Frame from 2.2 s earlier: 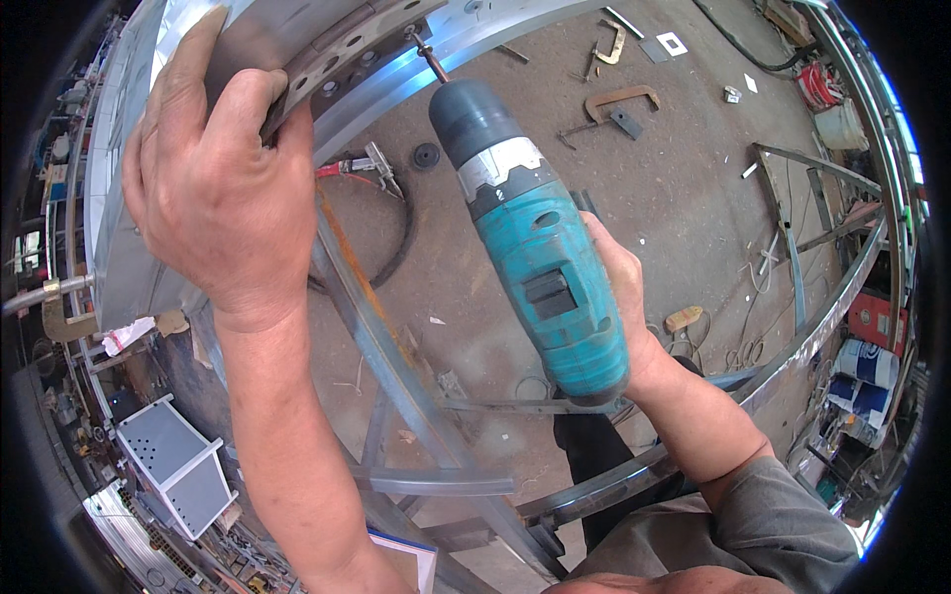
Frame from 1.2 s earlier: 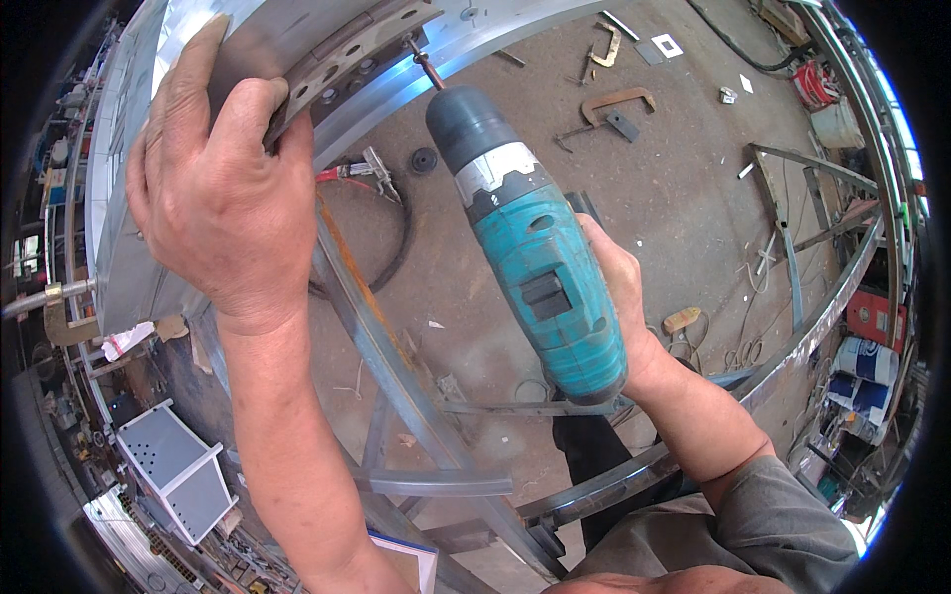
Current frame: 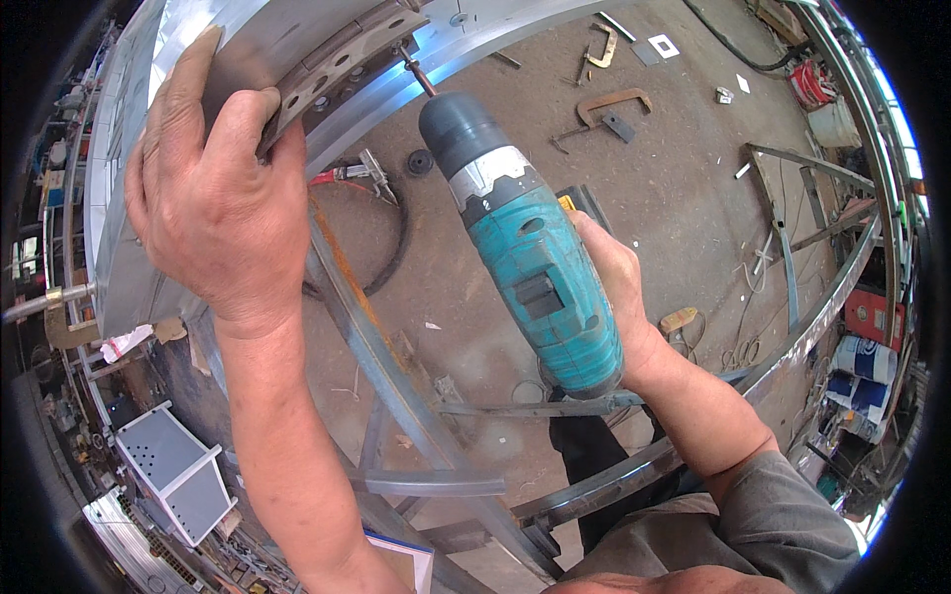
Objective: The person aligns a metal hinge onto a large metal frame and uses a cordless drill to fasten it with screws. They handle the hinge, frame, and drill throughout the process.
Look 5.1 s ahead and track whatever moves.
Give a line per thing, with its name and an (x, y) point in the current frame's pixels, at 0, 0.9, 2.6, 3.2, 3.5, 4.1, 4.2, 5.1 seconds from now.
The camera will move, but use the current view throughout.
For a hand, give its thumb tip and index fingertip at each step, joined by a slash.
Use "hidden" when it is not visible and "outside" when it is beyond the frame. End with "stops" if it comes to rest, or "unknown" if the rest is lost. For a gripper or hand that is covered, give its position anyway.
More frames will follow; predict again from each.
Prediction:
left hand: (286, 111)/(273, 110) (277, 123)/(274, 112) stops

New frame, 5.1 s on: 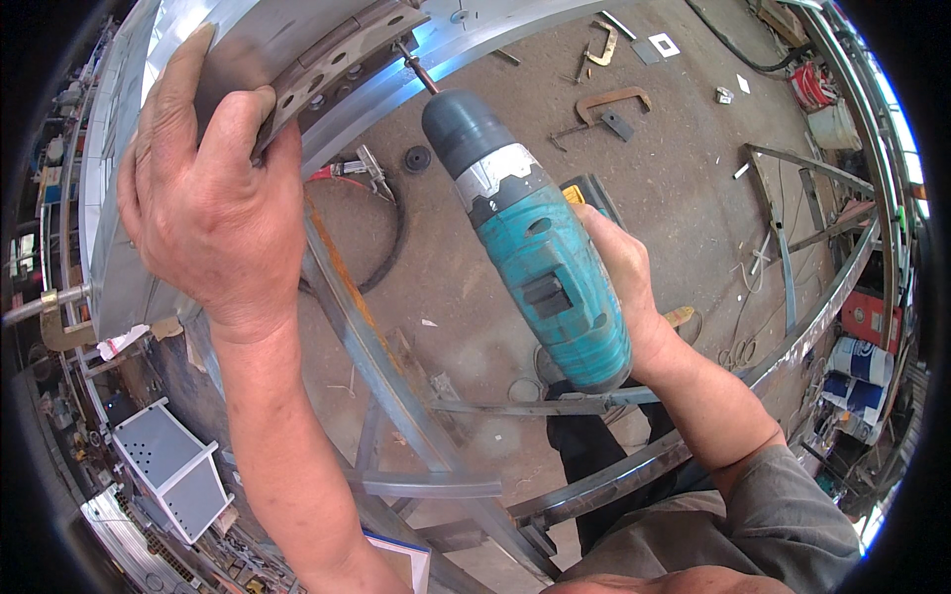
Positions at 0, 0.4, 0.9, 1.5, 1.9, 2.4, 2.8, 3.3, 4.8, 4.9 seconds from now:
teal cordless drill: (529, 245) (530, 244) (529, 245) (531, 244) (533, 244) (534, 242) (538, 243) (538, 241) (542, 238) (550, 231)
left hand: (271, 124)/(275, 108) (269, 125)/(272, 109) (271, 122)/(274, 111) (282, 113)/(269, 108) (283, 112)/(267, 106) (284, 111)/(268, 105) (284, 112)/(271, 103) (285, 111)/(271, 107) (276, 128)/(271, 115) (275, 128)/(271, 117)
right hand: (528, 286)/(541, 226) (527, 287)/(540, 227) (529, 285)/(539, 226) (528, 284)/(539, 221) (530, 284)/(541, 218) (532, 285)/(543, 218) (540, 280)/(546, 216) (542, 280)/(550, 217) (548, 273)/(553, 212) (546, 273)/(551, 214)

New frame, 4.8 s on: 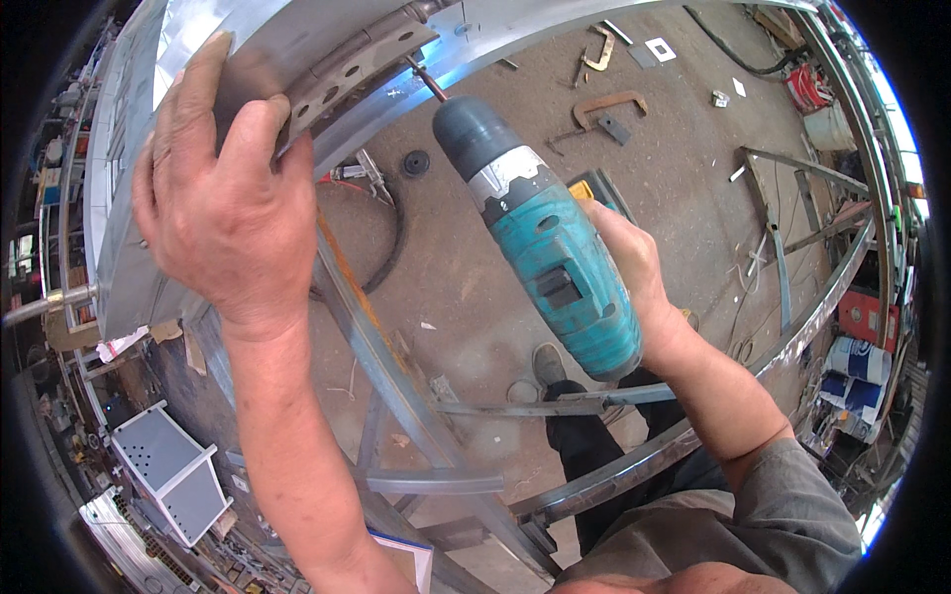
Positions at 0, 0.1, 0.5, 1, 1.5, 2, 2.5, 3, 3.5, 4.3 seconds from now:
right hand: (547, 275)/(551, 217) (545, 275)/(549, 219) (499, 295)/(506, 258) (492, 306)/(503, 267) (513, 306)/(493, 275) (512, 301)/(508, 263) (503, 300)/(510, 253) (515, 293)/(510, 260) (506, 297)/(516, 249) (519, 306)/(504, 263)

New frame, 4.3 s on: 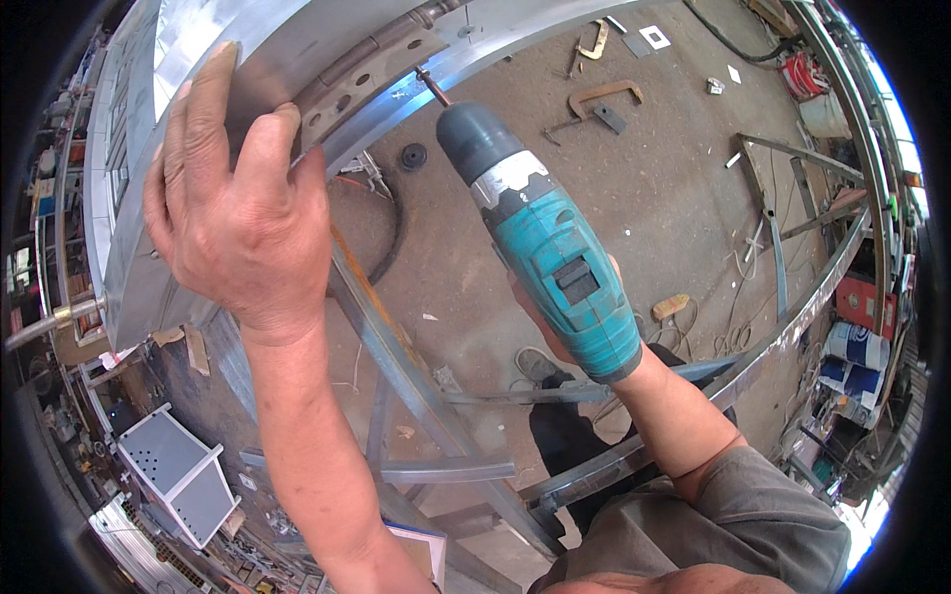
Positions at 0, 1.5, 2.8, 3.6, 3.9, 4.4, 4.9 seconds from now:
right hand: (524, 298)/(509, 256) (514, 290)/(520, 246) (519, 290)/(525, 247) (523, 288)/(526, 244) (522, 289)/(526, 243) (525, 278)/(534, 236) (531, 276)/(536, 223)

